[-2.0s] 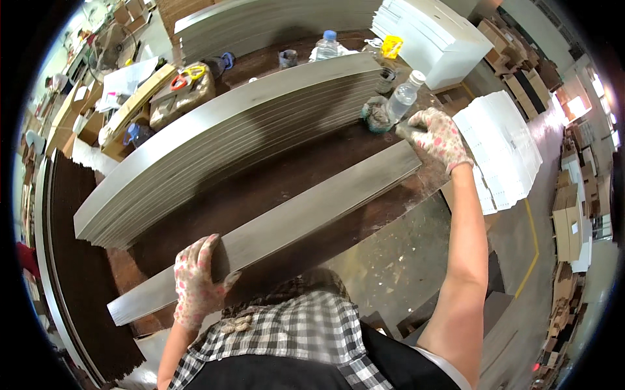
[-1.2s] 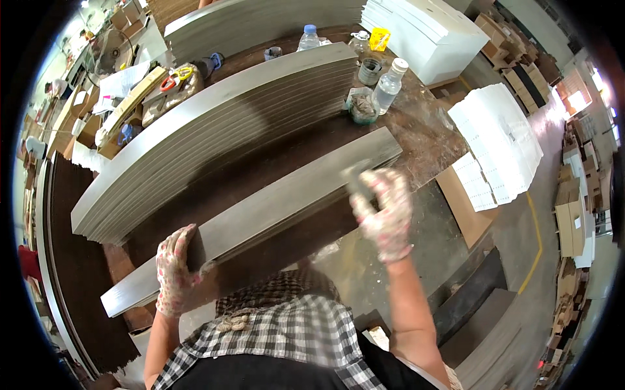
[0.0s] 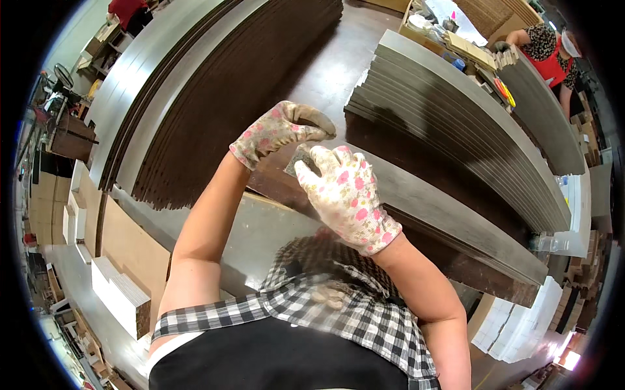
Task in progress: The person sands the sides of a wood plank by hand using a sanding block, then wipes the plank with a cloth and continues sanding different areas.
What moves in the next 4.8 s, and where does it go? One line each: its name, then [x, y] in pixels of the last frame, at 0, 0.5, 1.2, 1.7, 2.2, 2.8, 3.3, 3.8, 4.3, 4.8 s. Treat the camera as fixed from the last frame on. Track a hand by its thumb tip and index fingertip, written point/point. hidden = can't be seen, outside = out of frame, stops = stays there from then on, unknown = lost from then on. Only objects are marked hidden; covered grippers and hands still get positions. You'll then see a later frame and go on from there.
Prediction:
gray sanding block: [301, 161] [396, 211] [527, 278] [546, 278] [537, 294] [530, 258] [523, 259] [545, 276] [519, 231] [521, 251]
pair of long gray wood planks: [439, 209] [439, 209] [439, 209] [439, 209] [436, 214] [435, 216] [424, 212] [438, 202] [446, 232] [436, 260]
left hand: [325, 139]/[330, 134] [347, 108]/[356, 90] [372, 156]/[380, 149] [433, 227]/[473, 201] [437, 235]/[468, 221] [429, 249]/[465, 210] [422, 226]/[462, 202] [432, 218]/[476, 185] [436, 252]/[486, 214] [443, 268]/[485, 233]
right hand: [319, 186]/[303, 165] [398, 234]/[401, 217] [522, 283]/[532, 279] [539, 282]/[549, 281] [529, 298]/[539, 299] [522, 260]/[536, 266] [518, 262]/[532, 265] [540, 282]/[552, 281] [525, 232]/[521, 217] [527, 254]/[524, 237]

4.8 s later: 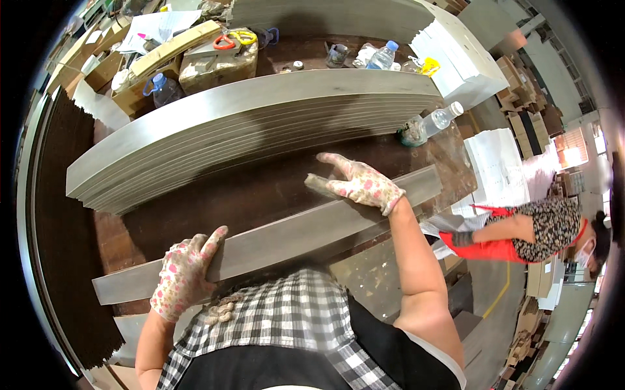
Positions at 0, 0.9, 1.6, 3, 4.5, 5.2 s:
gray sanding block: [320, 184] [214, 233] [82, 262] [131, 248] [354, 189] [417, 175]
pair of long gray wood planks: [281, 240] [258, 214] stops
left hand: [212, 283]/[219, 228] [185, 288]/[183, 276] [200, 284]/[203, 265] [196, 299]/[203, 290] [210, 274]/[190, 233] [213, 271]/[203, 228]
right hand: [321, 186]/[325, 160] [232, 241]/[215, 224] [83, 266]/[82, 259] [139, 258]/[129, 239] [346, 191]/[355, 189] [414, 177]/[422, 168]

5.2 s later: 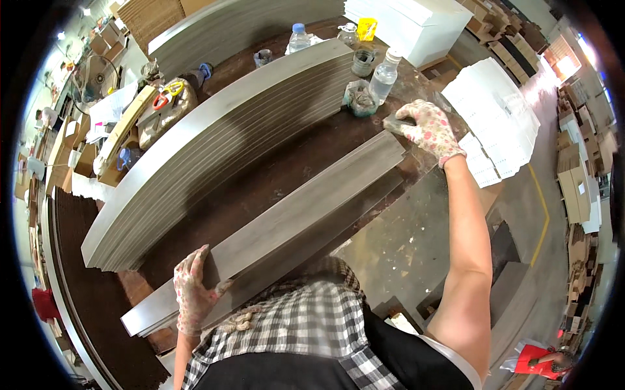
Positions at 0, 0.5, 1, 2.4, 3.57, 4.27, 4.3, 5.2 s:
gray sanding block: [396, 125] [416, 157] [374, 180] [217, 287] [450, 124] [420, 145] [420, 144] [286, 140]
pair of long gray wood planks: [279, 220] [279, 220] [279, 220] [279, 220] [279, 220] [283, 214] [282, 212] [74, 301]
left hand: [228, 285]/[205, 246] [229, 280]/[205, 244] [198, 278]/[180, 253] [119, 287]/[112, 273] [249, 259]/[226, 224] [223, 274]/[222, 239] [218, 272]/[222, 240] [75, 298]/[63, 299]
right hand: [394, 128]/[400, 117] [418, 169]/[425, 150] [374, 193]/[382, 172] [230, 295]/[212, 288] [440, 134]/[448, 120] [415, 167]/[432, 146] [413, 167]/[431, 146] [298, 161]/[300, 130]

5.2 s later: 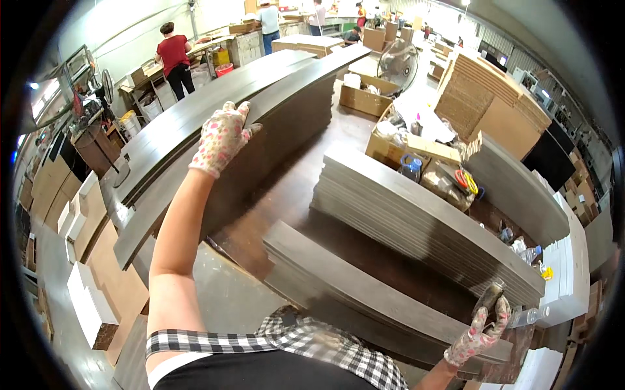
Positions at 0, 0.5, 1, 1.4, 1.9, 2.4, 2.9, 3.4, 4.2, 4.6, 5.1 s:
gray sanding block: [489, 297] [475, 293] [408, 288] [309, 232] [328, 244] [489, 326] [504, 350] [486, 351] [319, 245] [420, 316] [507, 362]
pair of long gray wood planks: [234, 119] [230, 123] [203, 144] stops
left hand: [255, 128]/[244, 107] [256, 117]/[252, 109] [344, 303]/[352, 298] [349, 306]/[358, 298] [352, 307]/[355, 302] [340, 279]/[345, 275] [369, 301]/[376, 271] [351, 262]/[365, 248] [342, 233]/[350, 226] [327, 231]/[332, 225] [295, 211]/[299, 202]
right hand: [481, 311]/[497, 301] [466, 308]/[482, 298] [412, 304]/[418, 287] [311, 240]/[311, 227] [337, 257]/[334, 241] [492, 337]/[495, 327] [501, 358]/[508, 351] [478, 356]/[491, 351] [323, 263]/[316, 248] [414, 326]/[425, 314] [504, 361]/[511, 362]

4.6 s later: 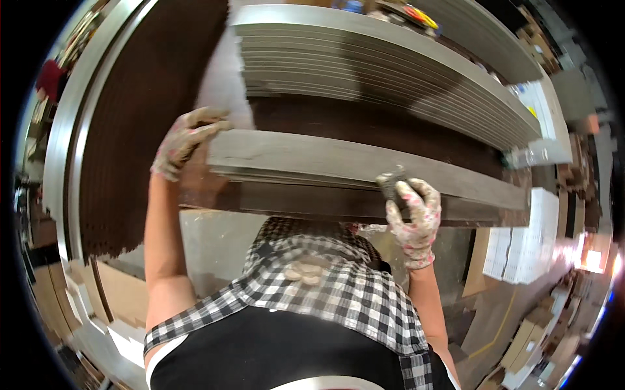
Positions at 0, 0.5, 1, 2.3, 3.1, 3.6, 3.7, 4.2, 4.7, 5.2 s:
gray sanding block: [394, 187] [516, 216] [383, 184] [251, 161] [487, 215] [453, 168] [461, 169] [508, 217] [471, 188] [292, 157]
pair of long gray wood planks: [376, 164] [376, 164] [376, 164] [376, 164] [376, 164] [376, 164] [354, 178] [344, 166] [339, 170] [351, 181]
left hand: [220, 130]/[226, 119] [183, 129]/[186, 116] [175, 133]/[180, 122] [208, 102]/[215, 87] [325, 161]/[340, 136] [386, 208]/[403, 165] [386, 208]/[401, 166] [378, 182]/[410, 150] [365, 212]/[391, 178] [331, 217]/[343, 206]
right hand: [392, 202]/[399, 184] [512, 215]/[520, 215] [379, 197]/[388, 181] [261, 183]/[253, 167] [481, 220]/[493, 214] [449, 180]/[464, 167] [457, 181]/[470, 170] [500, 235]/[514, 223] [466, 204]/[480, 192] [308, 168]/[297, 148]

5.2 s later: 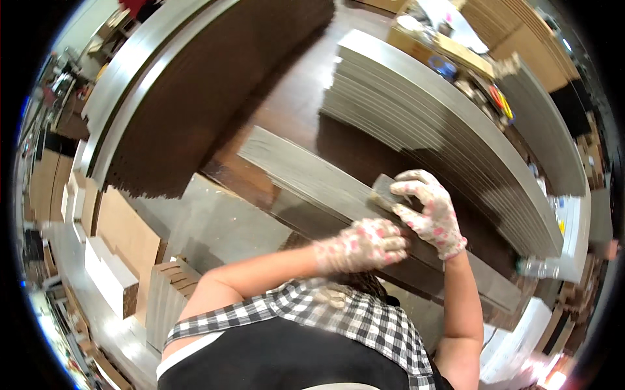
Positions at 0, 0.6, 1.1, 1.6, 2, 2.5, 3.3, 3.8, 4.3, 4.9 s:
gray sanding block: [388, 194] [261, 120] [385, 188] [467, 247] [525, 294] [508, 319] [463, 230] [377, 185] [265, 168] [301, 189]
left hand: [388, 257]/[402, 253] [408, 272]/[422, 262] [386, 273]/[406, 266] [385, 253]/[398, 251] [397, 246]/[413, 227] [391, 237]/[421, 221] [387, 256]/[406, 256] [347, 251]/[361, 244] [300, 248]/[311, 242] [274, 245]/[287, 235]
right hand: [396, 210]/[397, 189] [261, 131]/[261, 122] [396, 212]/[392, 182] [464, 260]/[472, 245] [524, 298]/[530, 293] [507, 325]/[513, 318] [459, 238]/[469, 231] [376, 195]/[382, 180] [278, 188]/[262, 173] [309, 212]/[302, 196]

